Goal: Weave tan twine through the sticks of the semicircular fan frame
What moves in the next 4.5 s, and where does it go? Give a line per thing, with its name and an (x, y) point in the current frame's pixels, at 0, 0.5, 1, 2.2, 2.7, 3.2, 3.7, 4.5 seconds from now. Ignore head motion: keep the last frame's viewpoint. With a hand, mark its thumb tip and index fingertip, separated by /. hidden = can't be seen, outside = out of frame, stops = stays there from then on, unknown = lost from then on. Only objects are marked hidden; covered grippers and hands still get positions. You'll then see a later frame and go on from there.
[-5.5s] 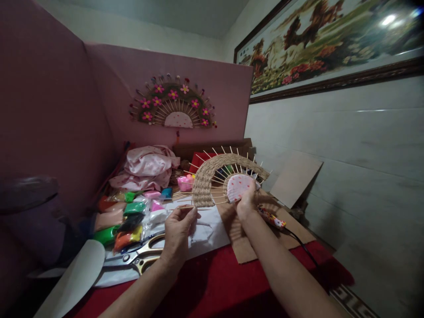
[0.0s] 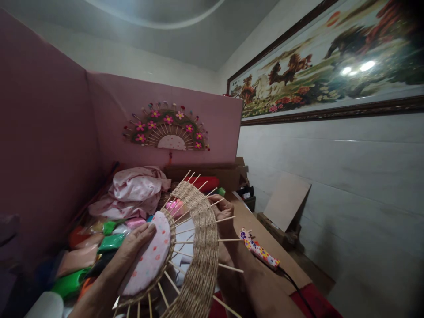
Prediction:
semicircular woven stick fan frame: (179, 249) (175, 248) (172, 247) (170, 244) (169, 243) (166, 242) (165, 240) (162, 238)
tan twine strand: hidden (211, 196) (216, 195) (206, 204) (206, 203) (204, 203) (209, 205) (199, 209)
left hand: (161, 228)/(158, 229) (159, 228)/(152, 231) (157, 227)/(152, 228) (153, 228)/(150, 224) (152, 224)/(151, 222) (149, 222)/(148, 222) (146, 222)/(143, 221) (141, 221)/(148, 220)

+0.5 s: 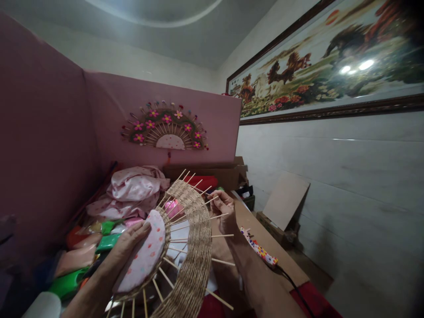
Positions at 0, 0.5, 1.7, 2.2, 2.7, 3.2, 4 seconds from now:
semicircular woven stick fan frame: (174, 247) (171, 246) (169, 244) (168, 242) (165, 242) (163, 239) (161, 237)
tan twine strand: (209, 195) (214, 194) (204, 203) (204, 202) (203, 202) (207, 204) (197, 209)
left hand: (157, 228)/(150, 231) (155, 227)/(151, 228) (151, 227)/(148, 224) (150, 224)/(149, 221) (147, 222)/(146, 221) (144, 221)/(142, 221) (140, 221)/(146, 220)
right hand: (214, 195)/(211, 198) (224, 191)/(221, 196) (205, 201)/(205, 204) (205, 202)/(205, 203) (207, 201)/(205, 205) (210, 200)/(210, 207) (200, 211)/(197, 211)

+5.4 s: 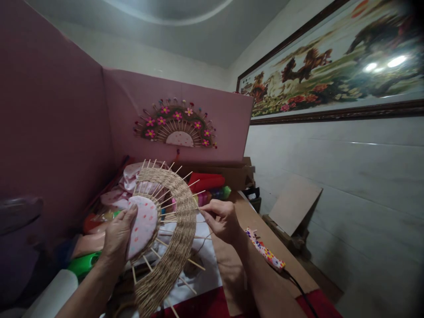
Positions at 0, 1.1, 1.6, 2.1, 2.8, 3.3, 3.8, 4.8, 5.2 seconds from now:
semicircular woven stick fan frame: (164, 223) (159, 222) (154, 221) (152, 220) (151, 214) (157, 225) (154, 229) (150, 233) (149, 234)
tan twine strand: (199, 209) (196, 212) (196, 215) (197, 215) (194, 219) (187, 229) (185, 238) stops
left hand: (138, 208)/(138, 209) (134, 212)/(139, 207) (131, 212)/(138, 208) (127, 210)/(130, 205) (124, 206)/(122, 209) (130, 213)/(130, 214) (131, 213)/(120, 211) (183, 236)/(183, 241) (182, 235)/(182, 242)
right hand: (202, 215)/(198, 214) (198, 214)/(196, 215) (197, 215)/(198, 218) (201, 216)/(201, 219) (196, 221)/(198, 226) (188, 229)/(187, 234) (187, 238)/(186, 242) (189, 238)/(187, 241) (191, 238)/(187, 241)

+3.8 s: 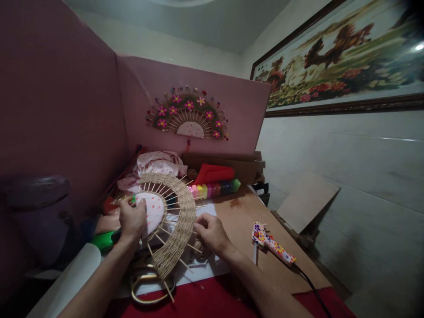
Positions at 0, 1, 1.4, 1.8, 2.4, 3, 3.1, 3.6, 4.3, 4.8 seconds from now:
tan twine strand: (195, 224) (196, 224) (195, 224) (195, 222) (197, 218) (195, 223) (195, 223) (194, 227) (190, 237) (192, 223)
left hand: (144, 199)/(135, 196) (193, 223)/(193, 227) (193, 222)/(193, 228) (190, 223)/(192, 229) (189, 220)/(190, 224) (190, 223)/(192, 227) (191, 223)/(193, 228) (192, 224)/(193, 230) (187, 219)/(190, 221) (189, 219)/(190, 222)
right hand: (196, 225)/(196, 228) (199, 225)/(197, 228) (201, 225)/(197, 227) (198, 224)/(198, 227) (203, 217)/(200, 220) (197, 222)/(198, 229) (198, 222)/(197, 230) (200, 227)/(196, 231) (190, 279)/(191, 299) (198, 225)/(195, 220)

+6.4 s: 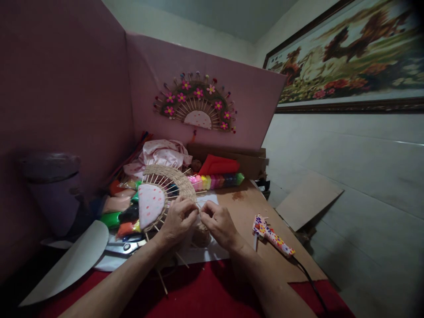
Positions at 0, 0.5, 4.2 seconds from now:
tan twine strand: (199, 211) (199, 209) (203, 201)
right hand: (204, 214)/(203, 219) (203, 210)/(199, 214) (207, 206)/(202, 207)

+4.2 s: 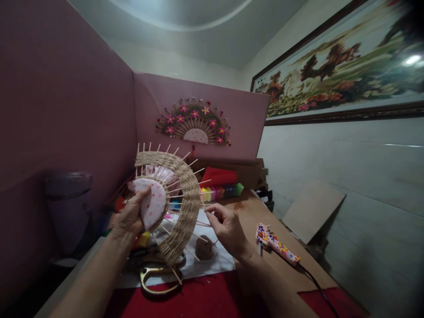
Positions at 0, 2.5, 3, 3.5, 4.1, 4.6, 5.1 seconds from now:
semicircular woven stick fan frame: hidden (167, 190) (167, 191) (167, 192) (172, 190) (164, 186) (161, 181)
tan twine strand: (205, 210) (199, 222) (200, 224) (197, 225) (202, 222) (200, 221) (198, 221)
right hand: (208, 214)/(204, 216) (202, 227)/(197, 227) (207, 225)/(197, 225) (199, 229)/(191, 223) (199, 226)/(191, 220) (199, 219)/(194, 217) (201, 223)/(195, 222)

